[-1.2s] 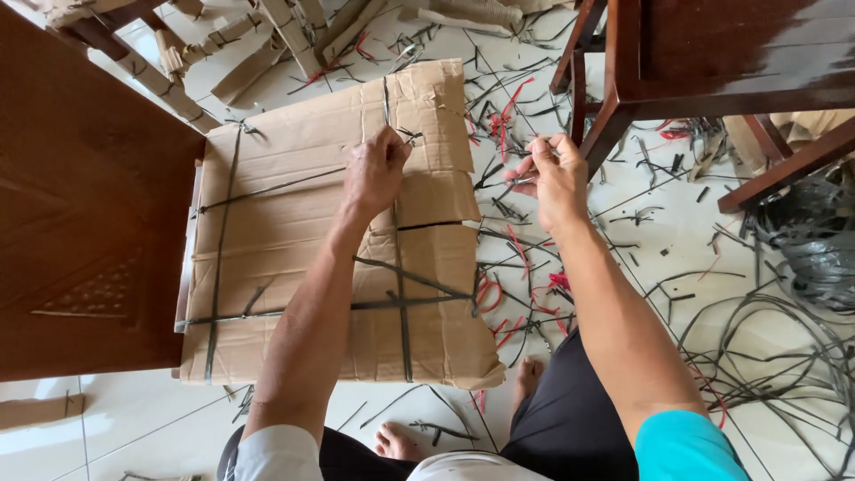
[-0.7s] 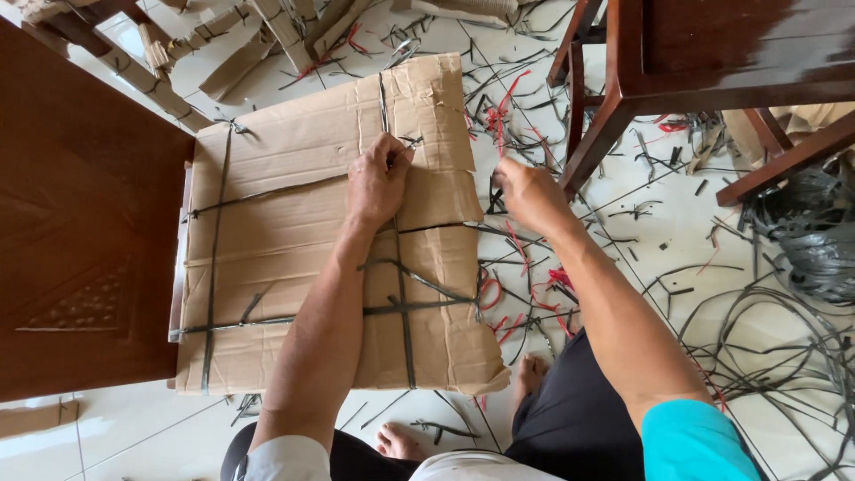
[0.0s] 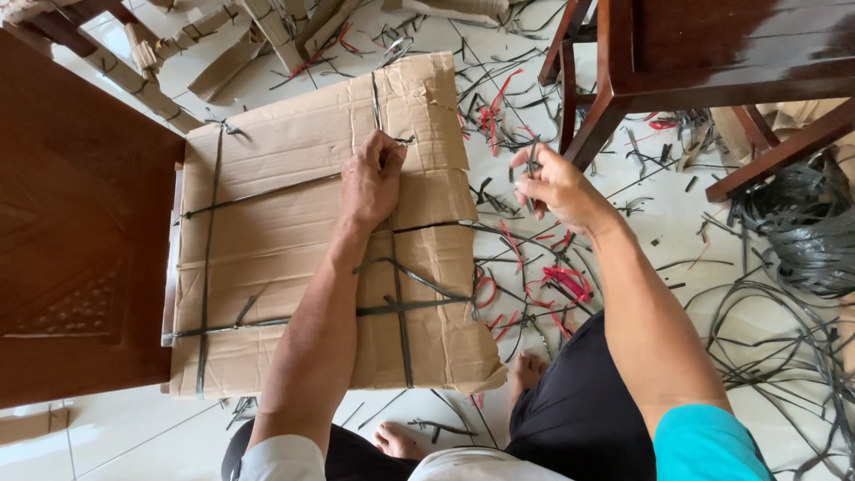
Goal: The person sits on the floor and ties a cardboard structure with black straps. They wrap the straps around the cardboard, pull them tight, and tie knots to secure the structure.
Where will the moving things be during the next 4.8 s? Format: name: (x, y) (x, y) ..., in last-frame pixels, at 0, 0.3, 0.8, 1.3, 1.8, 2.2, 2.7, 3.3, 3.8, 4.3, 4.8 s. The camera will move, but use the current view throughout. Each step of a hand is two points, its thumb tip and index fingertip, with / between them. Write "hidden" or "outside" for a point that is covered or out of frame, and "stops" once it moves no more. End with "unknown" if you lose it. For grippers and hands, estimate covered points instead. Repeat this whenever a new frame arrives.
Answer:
black plastic strap: (345, 172) (336, 171) (353, 163) (379, 148) (382, 147) (341, 130) (311, 29) (374, 117) (380, 132) (405, 124) (378, 134)
left hand: (401, 151)/(397, 157) (388, 143)/(389, 153) (410, 134)/(409, 145) (461, 119)/(462, 120) (459, 112)/(459, 114) (408, 88)/(410, 89) outside (456, 81)/(457, 87) (459, 93)/(460, 90) (475, 184)/(455, 167) (445, 145)/(448, 110)
right hand: (517, 185)/(512, 162) (505, 152)/(504, 142) (499, 138)/(498, 148) (487, 139)/(477, 143) (482, 103)/(473, 111) (472, 105)/(464, 114) (465, 103)/(461, 114) (437, 124)/(435, 117) (442, 111)/(438, 115) (450, 92)/(452, 117) (459, 98)/(465, 120)

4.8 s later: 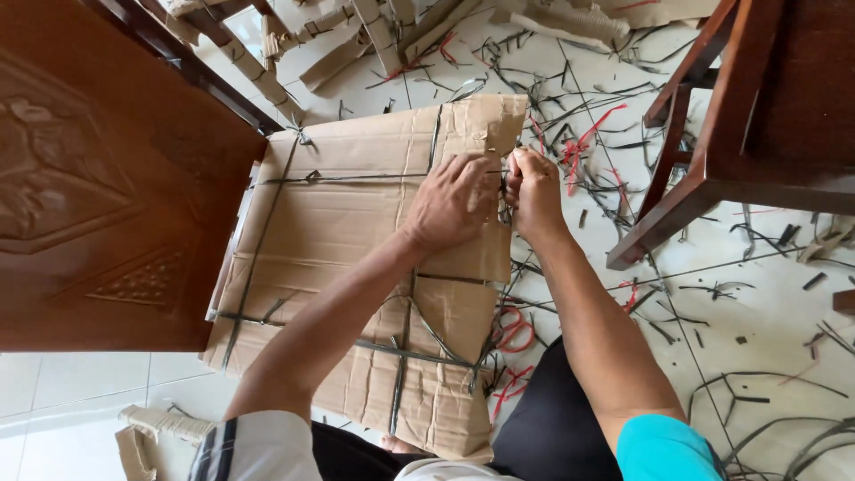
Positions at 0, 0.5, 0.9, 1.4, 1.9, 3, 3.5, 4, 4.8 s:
black plastic strap: (422, 175) (417, 181) (420, 182) (419, 187) (420, 183) (416, 185) (394, 182) (392, 175) (409, 178)
left hand: (488, 197)/(496, 164) (496, 171)/(500, 166) (499, 186)/(500, 183) (504, 185)/(495, 189) (498, 175)/(489, 182) (487, 154)/(482, 160) (464, 174)/(462, 177) (467, 166)/(461, 167) (477, 157)/(474, 167)
right hand: (513, 151)/(514, 176) (529, 149)/(522, 133) (507, 162)/(509, 142) (522, 165)/(507, 146) (517, 187)/(512, 184) (494, 178)/(492, 171) (491, 176)/(489, 174) (489, 188)/(476, 192) (511, 196)/(506, 200)

